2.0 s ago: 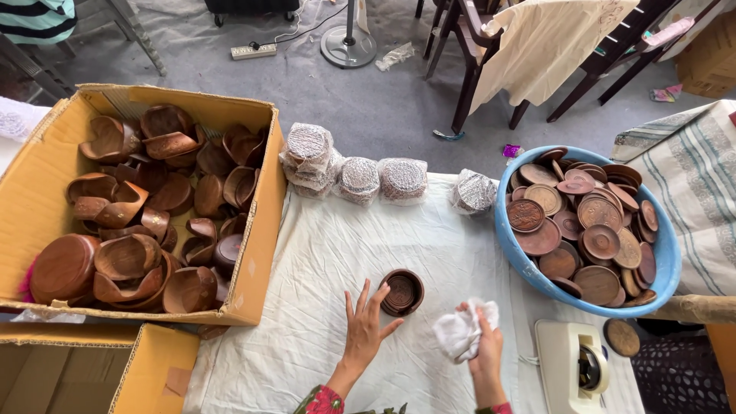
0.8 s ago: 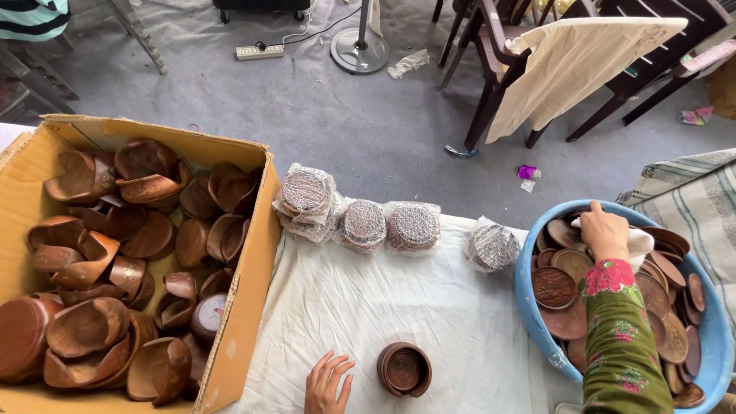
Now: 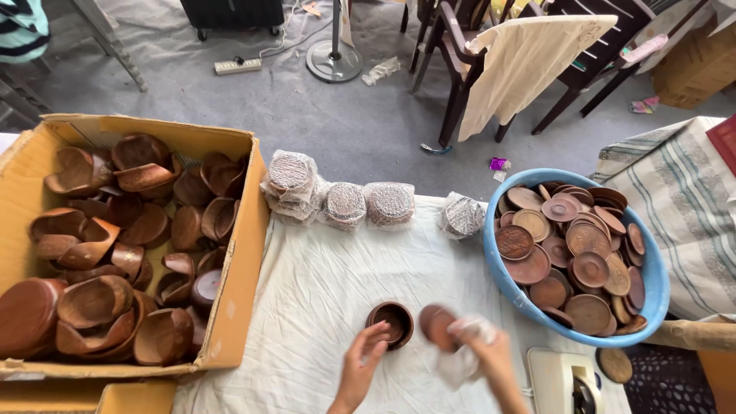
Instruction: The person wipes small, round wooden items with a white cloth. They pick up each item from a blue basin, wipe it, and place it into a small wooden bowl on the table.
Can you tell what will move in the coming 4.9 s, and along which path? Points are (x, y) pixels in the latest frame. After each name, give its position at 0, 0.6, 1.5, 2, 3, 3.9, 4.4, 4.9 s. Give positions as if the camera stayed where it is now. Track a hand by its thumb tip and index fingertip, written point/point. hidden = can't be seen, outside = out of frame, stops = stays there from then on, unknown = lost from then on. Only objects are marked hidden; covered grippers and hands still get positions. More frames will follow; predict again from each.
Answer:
white cloth: (462, 356) (431, 383) (400, 377) (418, 349) (426, 360) (463, 384) (473, 380) (454, 352)
round wooden coaster: (436, 323) (381, 368) (395, 380) hidden hidden (395, 332) (392, 326) (392, 326)
round dark wooden coaster: (443, 331) (411, 363) (458, 360) (458, 360) (458, 360) (458, 360) (458, 360) (449, 348)
left hand: (383, 343)/(382, 325) (359, 343)/(389, 339) (383, 369)/(420, 356) (434, 410)/(422, 337) (405, 365)/(419, 327) (384, 328)/(385, 308) (400, 362)/(396, 341) (384, 361)/(388, 350)
right hand: (461, 333)/(458, 326) (425, 363)/(427, 355) (407, 370)/(414, 325) (450, 341)/(422, 314) (434, 362)/(429, 331) (493, 356)/(480, 344) (472, 344)/(474, 338) (442, 356)/(455, 328)

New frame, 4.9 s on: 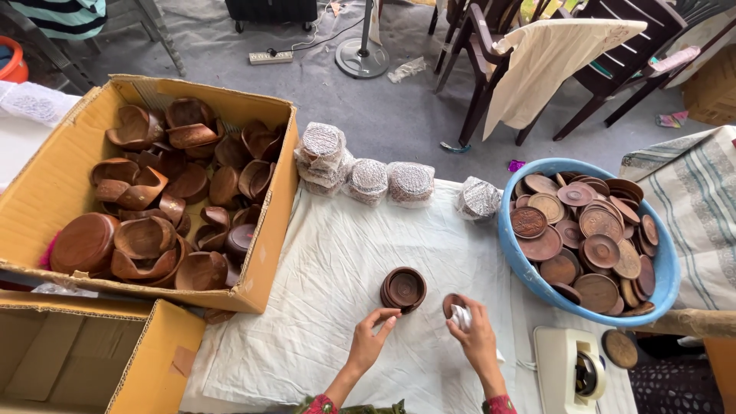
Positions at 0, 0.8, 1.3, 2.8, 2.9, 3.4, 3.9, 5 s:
white cloth: (460, 317) (418, 317) (427, 337) (439, 344) (439, 341) (451, 354) (480, 291) (566, 232)
round dark wooden coaster: (455, 307) (429, 332) (418, 327) (414, 331) (414, 310) (407, 290) stops
left hand: (394, 319)/(398, 312) (425, 320)/(435, 306) (435, 332)/(414, 287) (419, 355)/(420, 302) (423, 336)/(417, 284) (414, 315)/(402, 283) (410, 320)/(410, 300) (362, 316)/(363, 302)
right hand: (449, 321)/(462, 297) (437, 303)/(429, 286) (425, 324)/(421, 320) (436, 328)/(438, 317) (447, 326)/(450, 317) (463, 337)/(468, 329) (478, 272)/(489, 258) (514, 227)/(511, 194)

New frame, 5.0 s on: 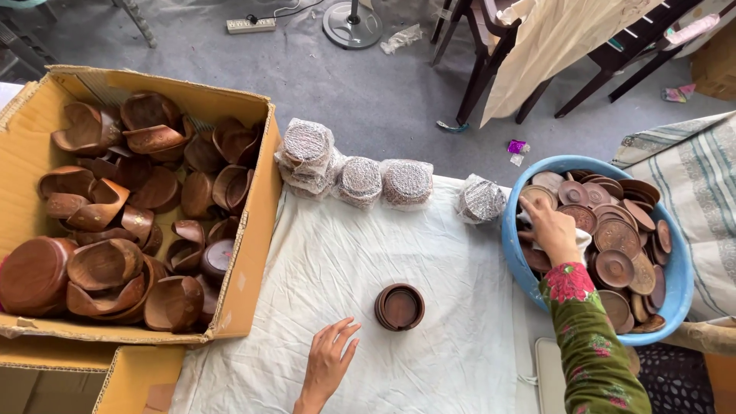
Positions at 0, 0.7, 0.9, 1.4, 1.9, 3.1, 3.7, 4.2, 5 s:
white cloth: (580, 241) (567, 263) (569, 268) (424, 336) (422, 347) (473, 358) (479, 369) (472, 365) (495, 336)
round ringed wooden coaster: hidden (567, 220) (578, 229) (410, 351) (435, 371) (401, 363) (403, 317) (406, 306) (403, 305)
left hand: (357, 341)/(357, 324) (363, 343)/(365, 328) (371, 346)/(373, 330) (390, 319)/(420, 313) (420, 351)/(439, 331) (416, 381)/(405, 334) (415, 333)/(394, 295) (406, 330)/(404, 314) (410, 342)/(405, 316)
right hand: (522, 234)/(519, 198) (578, 220)/(589, 217) (590, 231)/(603, 227) (427, 350)/(423, 320) (442, 340)/(442, 307) (492, 344)/(498, 336) (502, 355)/(499, 346) (493, 352)/(489, 342) (516, 319)/(520, 309)

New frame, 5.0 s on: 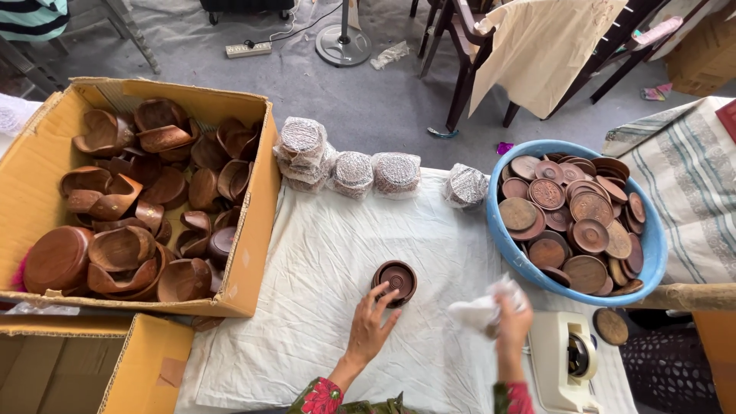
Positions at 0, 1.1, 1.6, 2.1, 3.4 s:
white cloth: (483, 310) (559, 261) (418, 350) (396, 296) (428, 332)
round carved wooden coaster: hidden (564, 218) (401, 314) hidden (424, 309)
left hand: (401, 313)/(395, 290) (383, 307)/(385, 297) (388, 282)/(413, 277) (380, 287)/(408, 278) (415, 308)/(411, 293)
right hand: (501, 292)/(505, 284) (570, 225)/(584, 227) (416, 325)/(426, 311) (394, 308)/(405, 275) (437, 302)/(427, 295)

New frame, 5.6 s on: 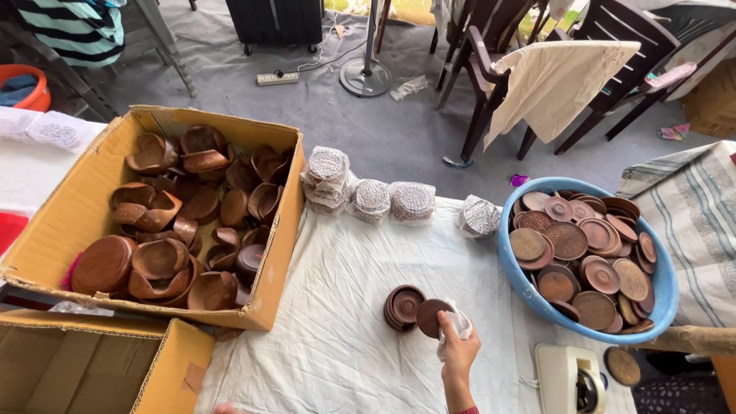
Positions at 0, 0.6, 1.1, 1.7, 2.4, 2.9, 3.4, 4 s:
white cloth: (457, 325) (416, 342) (390, 333) (392, 332) (421, 342) (439, 333) (440, 347) (432, 368)
round carved wooden coaster: (434, 317) (404, 326) (393, 318) (400, 319) (409, 320) (415, 321) (421, 333) (426, 334)
left hand: (236, 409)/(250, 393) (387, 298)/(403, 291) (386, 296)/(414, 294) (387, 304)/(410, 293) (414, 299)/(412, 289) (420, 327)/(419, 314) (425, 354)/(417, 307) (436, 362)/(429, 310)
right hand: (443, 314)/(450, 311) (412, 325)/(410, 332) (390, 350)/(388, 318) (396, 345)/(398, 313) (414, 336)/(409, 334) (454, 319)/(444, 312) (438, 330)/(430, 326) (450, 334)/(422, 327)

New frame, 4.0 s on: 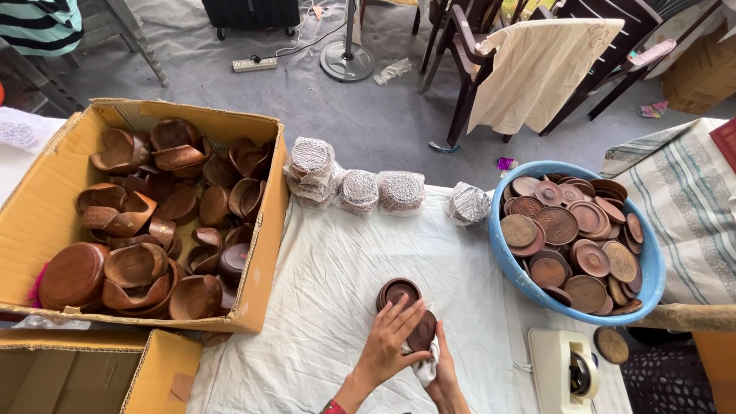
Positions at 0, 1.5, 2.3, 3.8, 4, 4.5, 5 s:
white cloth: (427, 362) (463, 342) (510, 314) stops
round carved wooden coaster: (420, 329) (404, 296) (399, 295) (400, 299) (407, 298) (403, 293) (398, 289)
left hand: (430, 358)/(422, 306) (414, 319)/(393, 275) (401, 321)/(381, 280) (403, 330)/(378, 290) (405, 319)/(409, 273) (408, 307)/(416, 281) (402, 323)/(399, 263)
right hand: (443, 327)/(415, 321) (475, 338)/(464, 335) (427, 318)/(448, 289) (428, 320)/(426, 291) (419, 324)/(422, 293) (432, 369)/(434, 341) (456, 342)/(464, 321)

